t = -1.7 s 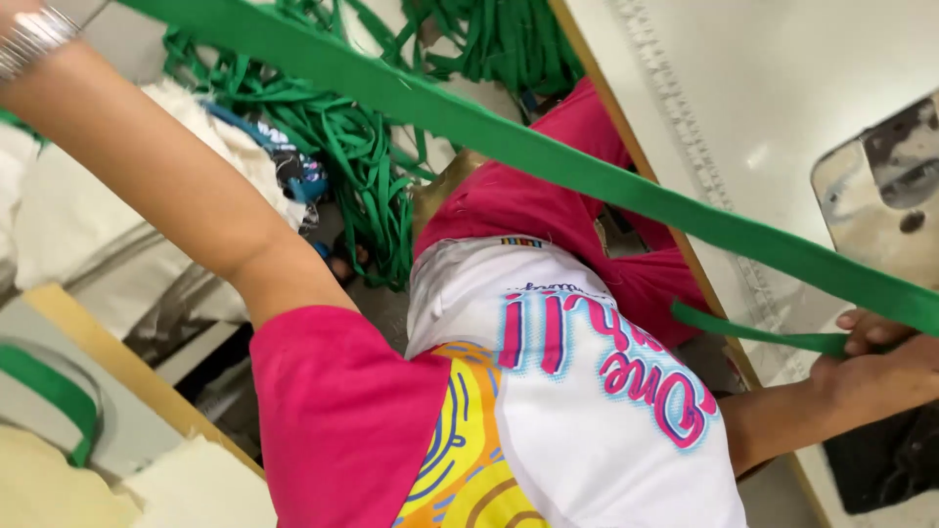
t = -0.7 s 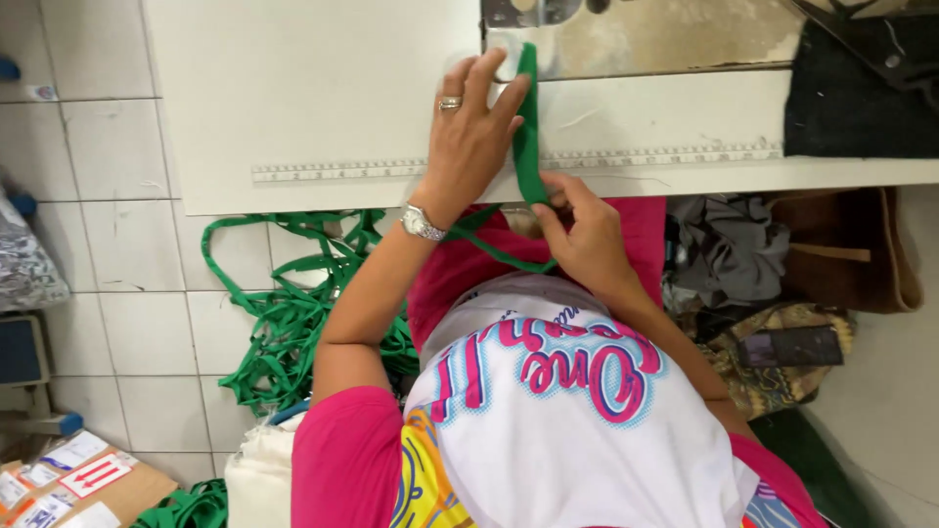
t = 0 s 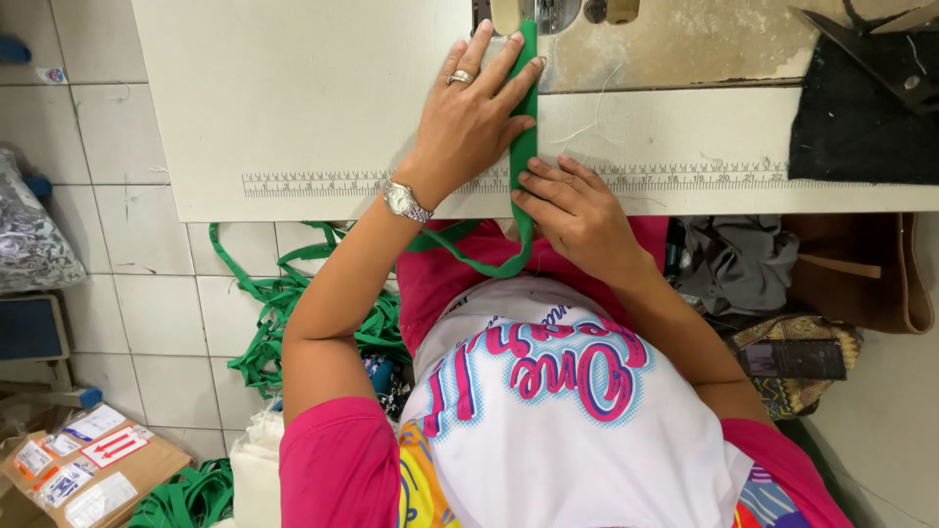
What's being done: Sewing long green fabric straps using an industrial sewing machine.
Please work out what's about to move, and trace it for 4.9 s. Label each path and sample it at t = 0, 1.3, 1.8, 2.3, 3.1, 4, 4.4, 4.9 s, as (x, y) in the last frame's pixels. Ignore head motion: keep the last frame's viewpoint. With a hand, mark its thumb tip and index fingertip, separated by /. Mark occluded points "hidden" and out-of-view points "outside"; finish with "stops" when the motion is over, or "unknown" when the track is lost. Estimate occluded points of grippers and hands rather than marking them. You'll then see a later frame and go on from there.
long green fabric strap: (522, 213) (497, 179) (536, 198) (525, 217) (532, 213) (525, 178) (529, 143) (529, 142)
left hand: (532, 119)/(539, 63) (513, 226)/(500, 194) (542, 295)/(534, 254) (511, 292)/(503, 266) (526, 299)/(510, 290) (525, 281)/(514, 266) (507, 107)/(496, 105) (516, 96)/(504, 74)
right hand: (530, 203)/(515, 195) (569, 240)/(574, 239) (527, 259)/(514, 244) (530, 217)/(505, 196) (548, 205)/(513, 173) (543, 204)/(509, 171) (544, 201)/(512, 172) (541, 206)/(513, 178)

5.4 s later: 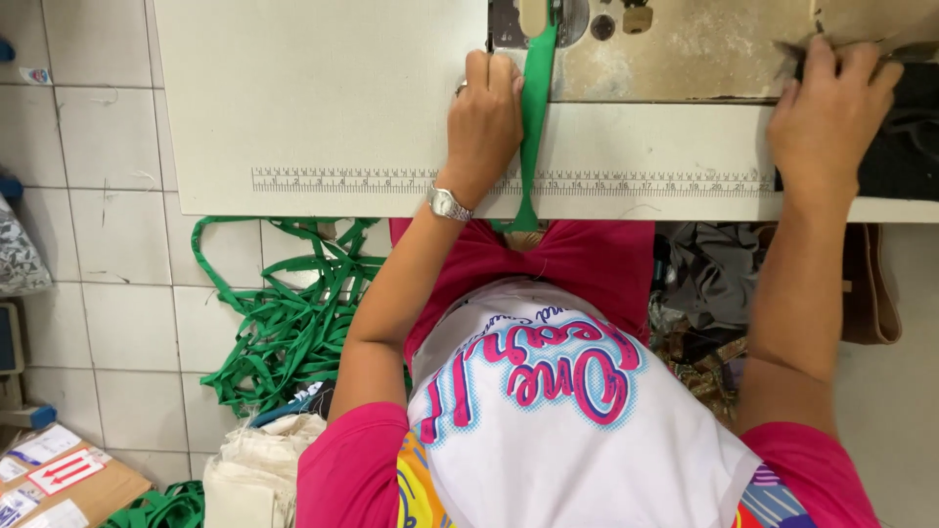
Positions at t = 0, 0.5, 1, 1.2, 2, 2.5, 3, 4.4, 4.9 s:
long green fabric strap: (533, 132) (534, 123) (530, 131) (528, 130) (537, 150) (550, 151) (546, 142) stops
large black-handled scissors: (866, 88) (675, 126) (652, 109) (665, 117) (657, 150) (670, 150) (649, 149) (774, 143) (665, 174)
left hand: (516, 74)/(508, 84) (512, 77)/(508, 84) (511, 80)/(510, 88) (499, 84)/(494, 96) (512, 131)/(511, 141) (521, 120)/(519, 134) (529, 143)/(520, 131) (497, 153)/(501, 160) (512, 163)/(513, 164)
right hand: (799, 75)/(822, 42) (582, 95)/(608, 90) (539, 76)/(568, 94) (580, 65)/(601, 92) (546, 134)/(572, 136) (557, 134)/(584, 135) (540, 126)/(566, 130) (699, 75)/(710, 93) (555, 165)/(583, 158)

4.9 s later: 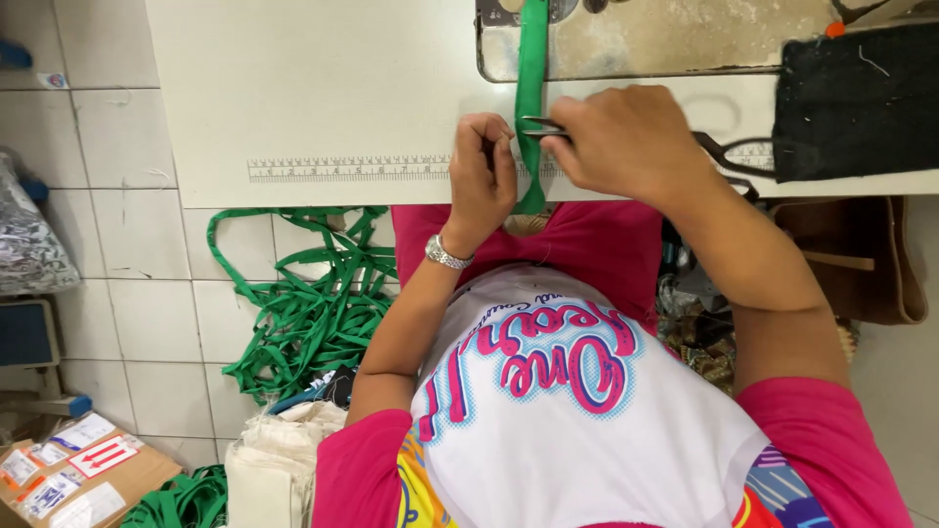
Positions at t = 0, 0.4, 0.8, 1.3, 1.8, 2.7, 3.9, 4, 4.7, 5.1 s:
long green fabric strap: (528, 117) (532, 122) (542, 113) (537, 156) (526, 147) (528, 133) (533, 134) (533, 132) (527, 130) (530, 120)
large black-handled scissors: (660, 144) (719, 147) (896, 41) (895, 63) stops
left hand: (500, 139)/(502, 140) (511, 154)/(514, 160) (551, 195)/(533, 188) (523, 310)/(523, 283) (513, 292)/(524, 265) (512, 284)/(496, 280) (529, 288)/(512, 280) (530, 291)/(507, 284) (521, 285)/(505, 272) (517, 258)/(507, 253)
right hand: (549, 141)/(578, 133) (612, 113)/(626, 120) (791, 39)/(798, 3) (508, 240)/(503, 222) (509, 228)/(496, 199) (532, 196)/(508, 160) (543, 202)/(519, 151) stops

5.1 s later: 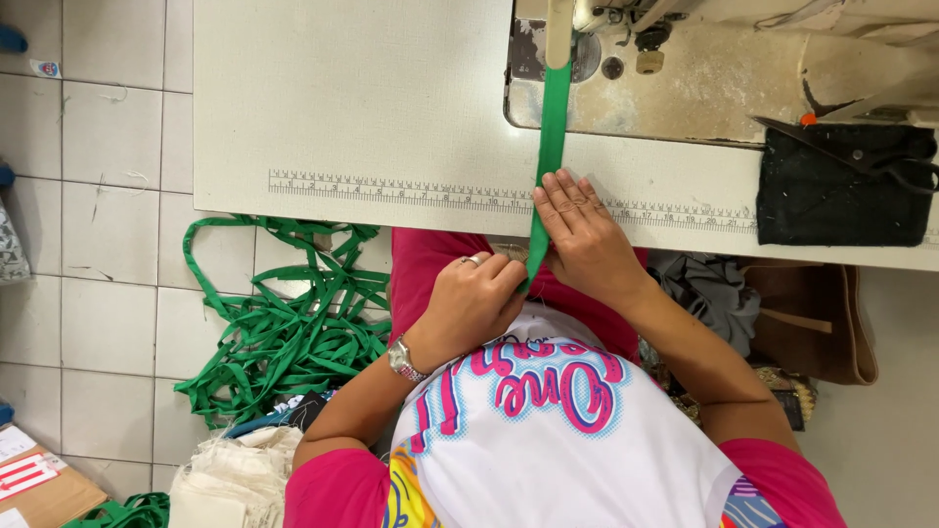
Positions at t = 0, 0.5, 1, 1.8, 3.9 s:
long green fabric strap: (549, 164) (551, 134) (550, 114) (551, 51) hidden
left hand: (525, 290)/(516, 283) (545, 232)/(544, 232) (536, 195)/(544, 185) (526, 91)/(544, 82) (353, 294)/(350, 289)
right hand: (549, 236)/(532, 189) (540, 237)/(535, 190) (524, 237)/(545, 174) (531, 158)/(551, 94) (366, 205)/(383, 203)

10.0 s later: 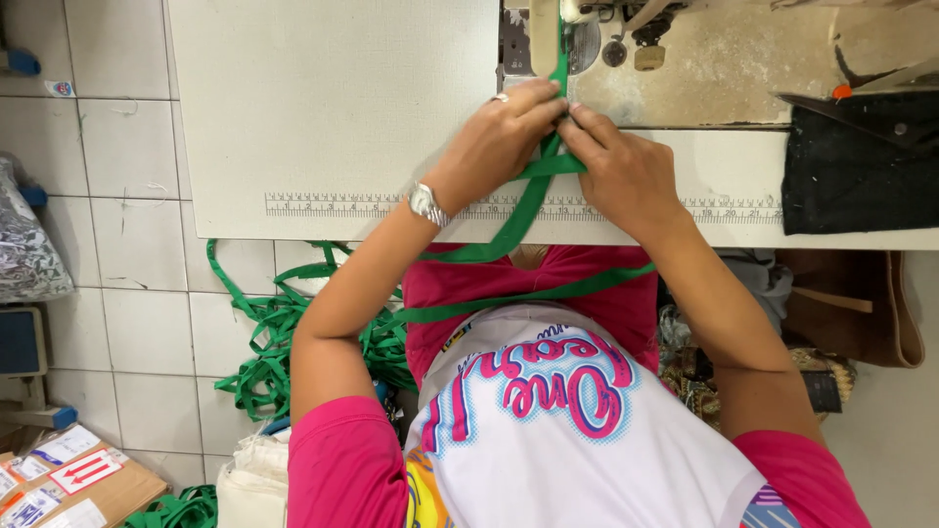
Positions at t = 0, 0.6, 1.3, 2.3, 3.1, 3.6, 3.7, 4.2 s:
long green fabric strap: (537, 188) (563, 190) (550, 202) (551, 177) (551, 169) stops
long green fabric strap: (550, 293) (578, 305) (558, 311) (571, 304) stops
left hand: (544, 128)/(555, 110) (542, 351)/(534, 329) (535, 380)/(551, 352) (541, 331)/(527, 338) (534, 327)/(522, 312) (532, 325)/(526, 306) (533, 325)/(527, 306) (532, 322)/(536, 291)
right hand: (586, 147)/(562, 126) (577, 233)/(538, 225) (561, 258)/(529, 231) (573, 228)/(537, 200) stops

